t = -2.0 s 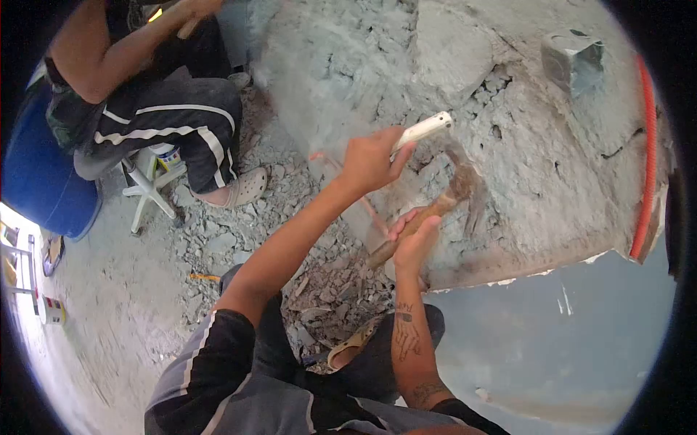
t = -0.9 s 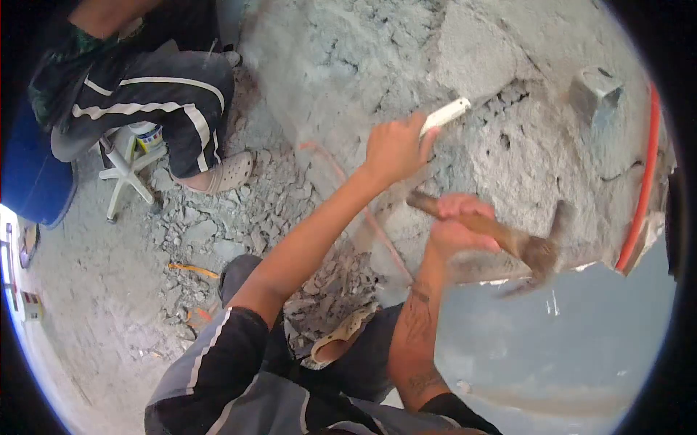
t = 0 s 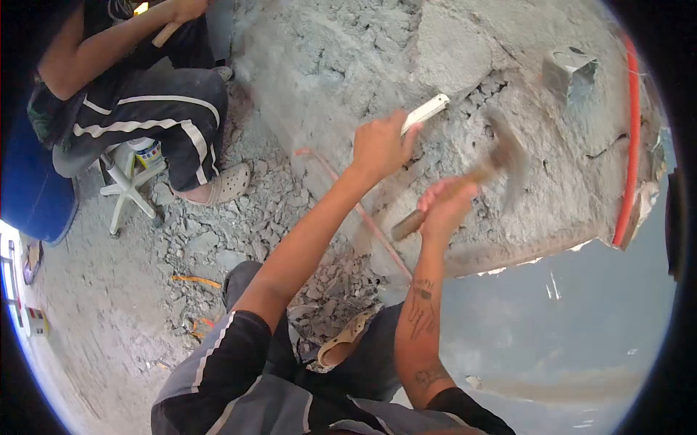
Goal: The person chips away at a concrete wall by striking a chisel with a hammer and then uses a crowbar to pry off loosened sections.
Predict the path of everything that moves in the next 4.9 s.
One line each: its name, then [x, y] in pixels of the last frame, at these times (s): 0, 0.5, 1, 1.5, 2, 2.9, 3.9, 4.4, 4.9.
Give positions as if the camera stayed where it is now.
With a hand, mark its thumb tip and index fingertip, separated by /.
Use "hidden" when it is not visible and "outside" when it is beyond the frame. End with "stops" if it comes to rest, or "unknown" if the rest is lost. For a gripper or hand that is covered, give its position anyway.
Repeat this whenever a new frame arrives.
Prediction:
wooden-handled claw hammer: [475, 176] [455, 175] [459, 168] [453, 169] [485, 192] [489, 189] [452, 178] [432, 160] [455, 163]
left hand: [418, 124]/[402, 122] [418, 125]/[400, 126] [415, 127]/[400, 127] [402, 128]/[388, 123] [402, 131]/[397, 124] [405, 126]/[402, 120] [411, 133]/[400, 125] [406, 125]/[398, 113] [398, 125]/[388, 115]
right hand: [473, 181]/[438, 184] [452, 165]/[423, 173] [466, 172]/[435, 185] [458, 168]/[429, 185] [490, 207]/[455, 194] [493, 205]/[459, 193] [460, 187]/[426, 183] [449, 168]/[414, 168] [465, 175]/[426, 174]

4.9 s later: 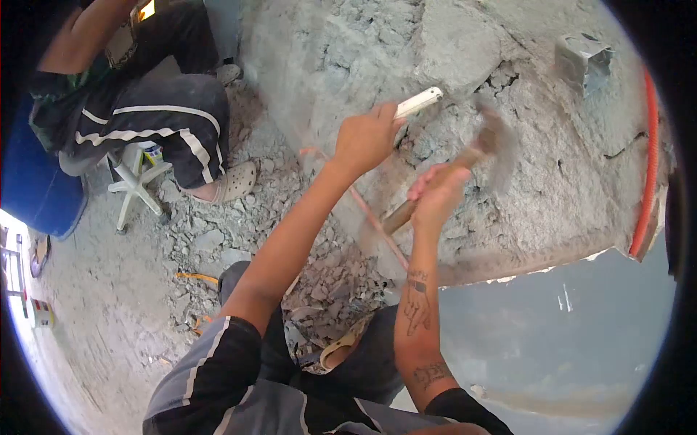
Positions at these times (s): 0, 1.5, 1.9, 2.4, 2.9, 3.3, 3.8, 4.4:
white-handled chisel: [409, 107] [400, 106] [396, 108] [406, 123] [401, 108] [412, 117] [405, 112] [401, 108]
wooden-handled claw hammer: [463, 162] [454, 180] [454, 181] [434, 169] [441, 175] [434, 171] [452, 187] [423, 157]
left hand: [402, 121]/[392, 110] [392, 116]/[386, 109] [390, 116]/[381, 116] [406, 131]/[389, 131] [404, 118]/[386, 122] [412, 126]/[393, 127] [402, 120]/[384, 121] [403, 117]/[385, 120]
right hand: [473, 175]/[432, 173] [420, 168]/[411, 174] [424, 165]/[411, 175] [429, 166]/[408, 174] [441, 173]/[412, 179] [441, 173]/[411, 180] [439, 198]/[421, 179] [422, 157]/[409, 168]

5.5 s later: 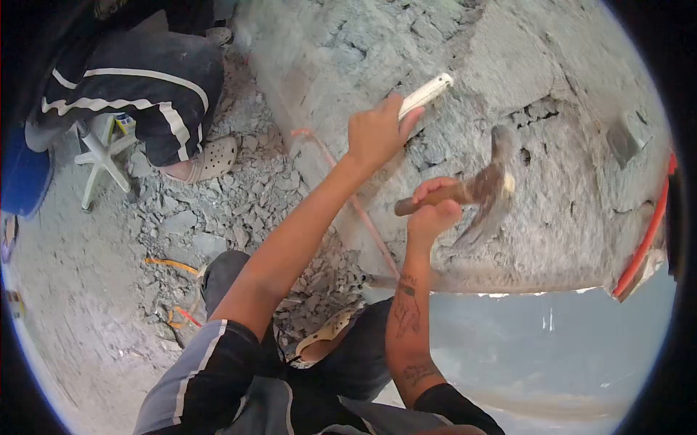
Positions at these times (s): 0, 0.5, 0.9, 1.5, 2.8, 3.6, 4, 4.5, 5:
white-handled chisel: [418, 99] [437, 118] [433, 121] [430, 113] [434, 118] [465, 129] [460, 126] [470, 101] [492, 145]
wooden-handled claw hammer: [462, 192] [465, 200] [465, 197] [483, 210] [495, 197] [487, 194] [486, 205] [538, 236] [526, 257]
left hand: [425, 117]/[399, 111] [438, 133]/[416, 125] [436, 136]/[412, 127] [430, 125]/[409, 118] [448, 139]/[423, 136] [462, 142]/[438, 136] [457, 139]/[438, 127] [468, 113]/[449, 122] [486, 160]/[470, 143]
right hand: [458, 186]/[429, 183] [470, 205]/[437, 189] [472, 212]/[437, 191] [467, 204]/[433, 187] [502, 203]/[463, 194] [496, 201]/[462, 193] [498, 219]/[460, 195] [537, 253]/[517, 213] [526, 275]/[500, 229]

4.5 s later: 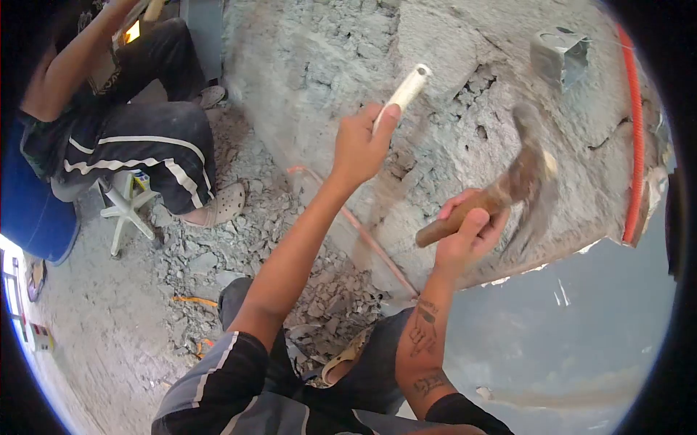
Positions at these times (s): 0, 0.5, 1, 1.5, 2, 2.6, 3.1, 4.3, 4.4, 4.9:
white-handled chisel: [399, 99] [437, 131] [436, 128] [434, 124] [428, 122] [430, 120] [444, 129] [434, 128] [434, 127] [427, 122]
wooden-handled claw hammer: [494, 197] [505, 228] [523, 266] [502, 241] [460, 188] [474, 187] [514, 207] [520, 244] [517, 245] [529, 270]
left hand: [396, 110]/[390, 124] [435, 146]/[416, 136] [435, 142]/[413, 140] [430, 137]/[408, 138] [428, 135]/[406, 138] [432, 136]/[407, 138] [455, 144]/[426, 149] [431, 138]/[410, 140] [429, 138]/[409, 140] [423, 134]/[405, 137]
right hand: [489, 211]/[471, 183] [507, 246]/[470, 208] [523, 274]/[485, 229] [502, 217]/[459, 200] [485, 205]/[443, 205] [493, 192]/[445, 202] [528, 210]/[482, 212] [516, 254]/[484, 215] [508, 263]/[481, 215] [529, 271]/[495, 231]

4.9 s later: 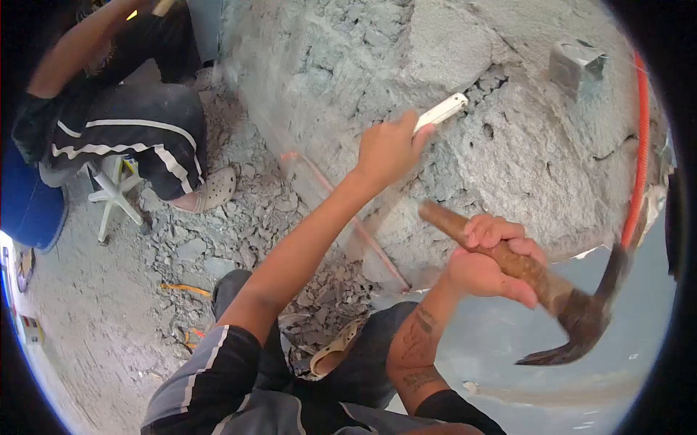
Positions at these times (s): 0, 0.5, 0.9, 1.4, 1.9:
white-handled chisel: [435, 115] [475, 149] [450, 126] [456, 131] [459, 128]
wooden-handled claw hammer: [533, 274] [505, 199] [485, 186] [490, 190] [505, 201]
left hand: [430, 127]/[410, 129] [464, 155]/[441, 151] [449, 140]/[426, 143] [458, 146]/[432, 153] [461, 142]/[435, 149]
right hand: [532, 275]/[501, 233] [510, 203]/[471, 192] [498, 195]/[469, 186] [497, 198]/[465, 184] [517, 214]/[482, 193]

